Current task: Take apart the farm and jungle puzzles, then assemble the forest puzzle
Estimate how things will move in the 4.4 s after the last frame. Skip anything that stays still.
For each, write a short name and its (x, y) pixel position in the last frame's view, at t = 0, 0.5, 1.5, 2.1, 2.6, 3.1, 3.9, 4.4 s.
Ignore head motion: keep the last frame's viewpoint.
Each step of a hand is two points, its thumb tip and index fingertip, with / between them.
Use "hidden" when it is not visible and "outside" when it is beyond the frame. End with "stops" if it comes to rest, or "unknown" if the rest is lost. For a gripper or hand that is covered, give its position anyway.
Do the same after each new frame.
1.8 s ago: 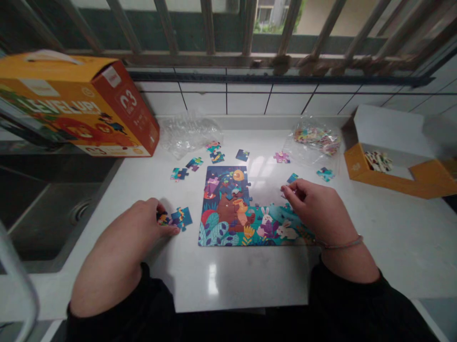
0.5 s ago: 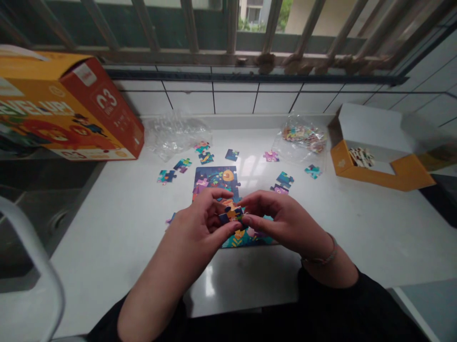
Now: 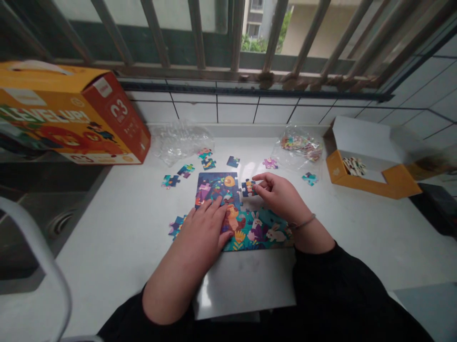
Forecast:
dark blue edge puzzle piece with yellow streak: (176, 226) (176, 226) (176, 226) (176, 226) (178, 225) (180, 224) (177, 214) (190, 206)
teal and blue edge puzzle piece: (282, 184) (282, 184) (282, 184) (282, 184) (282, 184) (282, 184) (283, 185) (292, 184)
small blue puzzle piece: hidden hidden hidden (227, 202) (223, 213) stops
left hand: (227, 232)/(228, 208) (227, 235)/(227, 210) (229, 235)/(229, 215) (227, 229)/(227, 219) (213, 219)/(211, 215) (180, 235)/(180, 216) (179, 219)/(179, 214) (185, 214)/(192, 208)
right hand: (254, 186)/(252, 181) (249, 187)/(250, 183) (244, 188)/(242, 188) (236, 204)/(238, 201) (233, 215)/(234, 215) (238, 206)/(242, 206) (278, 190)/(285, 186) (291, 185)/(293, 182)

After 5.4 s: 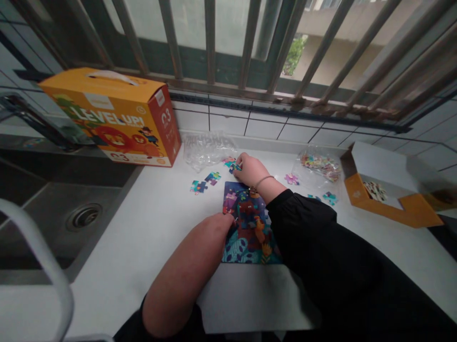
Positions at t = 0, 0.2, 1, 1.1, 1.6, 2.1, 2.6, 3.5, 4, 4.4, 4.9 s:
dark blue edge puzzle piece with yellow streak: (233, 219) (233, 225) (246, 222) (246, 223) (237, 226) stops
teal puzzle piece with yellow leaves: (234, 167) (263, 164) (258, 215) (258, 215) (262, 224) stops
teal and blue edge puzzle piece: (313, 198) (313, 198) (313, 198) (313, 198) (313, 198) (313, 197) (292, 183) (281, 187) (269, 186) stops
left hand: (230, 228)/(242, 225) (228, 228)/(237, 230) (234, 232)/(237, 235) (234, 231)/(236, 235) (234, 235)/(233, 232) stops
right hand: (235, 172)/(239, 164) (261, 166)/(260, 160) (256, 222)/(254, 217) (257, 221)/(256, 216) (274, 200)/(275, 203) (311, 200)/(314, 192) (293, 186)/(296, 184) (285, 184)/(281, 184) (275, 184)/(271, 182) (271, 186)/(270, 184) (265, 192)/(267, 187)

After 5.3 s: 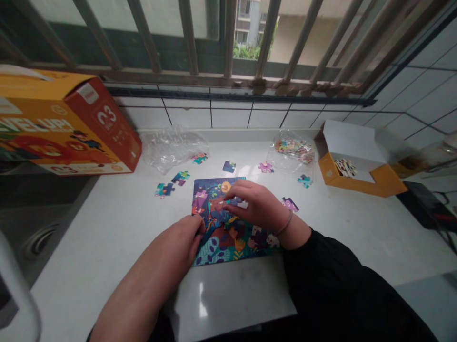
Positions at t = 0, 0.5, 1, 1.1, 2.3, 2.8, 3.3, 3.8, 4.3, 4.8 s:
dark blue edge puzzle piece with yellow streak: (202, 227) (207, 219) (214, 209) (214, 209) (203, 214) stops
teal puzzle piece with yellow leaves: (231, 221) hidden hidden hidden (233, 221) (254, 185) (253, 183) stops
left hand: (201, 234)/(204, 235) (200, 217)/(197, 193) (208, 229)/(210, 231) (209, 230)/(209, 236) (197, 220)/(191, 233) stops
right hand: (224, 206)/(225, 202) (208, 220)/(214, 213) (216, 208)/(218, 200) (215, 209)/(216, 203) (230, 234)/(229, 212) (249, 193)/(247, 184) (252, 188)/(247, 186) stops

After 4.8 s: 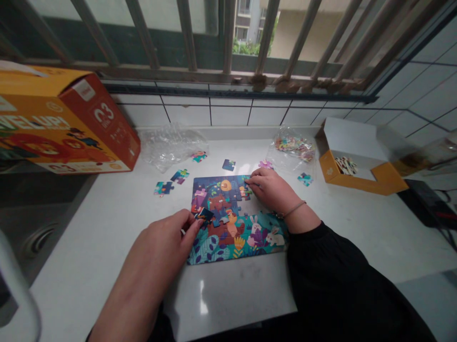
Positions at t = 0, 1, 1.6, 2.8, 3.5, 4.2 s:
dark blue edge puzzle piece with yellow streak: (204, 216) (214, 219) (209, 219) (207, 219) (262, 176) (264, 181)
left hand: (197, 222)/(191, 234) (207, 222)/(203, 238) (202, 229)/(200, 227) (197, 218)/(194, 224) (202, 220)/(198, 215) (208, 231)/(206, 231)
right hand: (251, 183)/(245, 184) (210, 229)/(207, 215) (222, 217)/(219, 215) (209, 232)/(204, 206) (257, 183)/(255, 174) (265, 184)/(259, 181)

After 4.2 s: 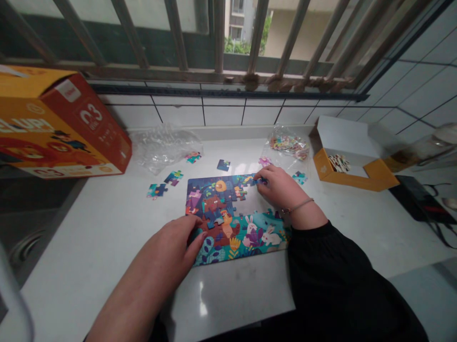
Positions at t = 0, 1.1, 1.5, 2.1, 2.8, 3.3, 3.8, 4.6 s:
navy corner puzzle piece: (224, 165) (224, 165) (221, 164) (231, 163) (252, 160) (271, 174) stops
right hand: (261, 183)/(254, 181) (256, 181)/(252, 180) (224, 171)/(220, 160) (229, 166)/(229, 161) (252, 159)/(257, 162) (272, 173)/(274, 172) (270, 175)/(271, 174) (273, 172)/(271, 164)

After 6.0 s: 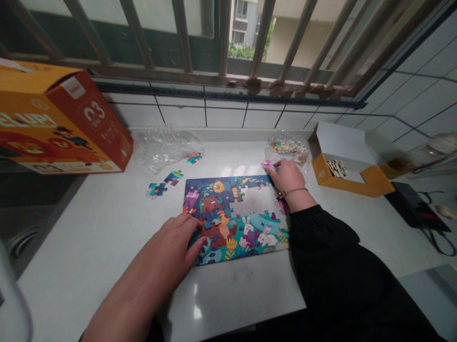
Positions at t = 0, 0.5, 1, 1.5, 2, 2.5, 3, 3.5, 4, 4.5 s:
pink flower puzzle piece: (268, 165) (273, 162) (261, 198) (270, 197) (260, 194) stops
purple and pink edge puzzle piece: (282, 204) (282, 204) (282, 204) (282, 204) (282, 204) (282, 204) (282, 204) (287, 202) (273, 189) (271, 190)
left hand: (203, 237)/(202, 235) (202, 236)/(201, 233) (247, 257)/(254, 233) (239, 253)/(246, 229) stops
right hand: (267, 169)/(275, 167) (272, 165)/(279, 166) (262, 196)/(257, 191) (272, 194)/(269, 193) (261, 190)/(264, 187) (262, 190)/(263, 190) (284, 177)/(288, 183) (283, 209)/(290, 203) (270, 185)/(276, 185) (274, 187)/(274, 188)

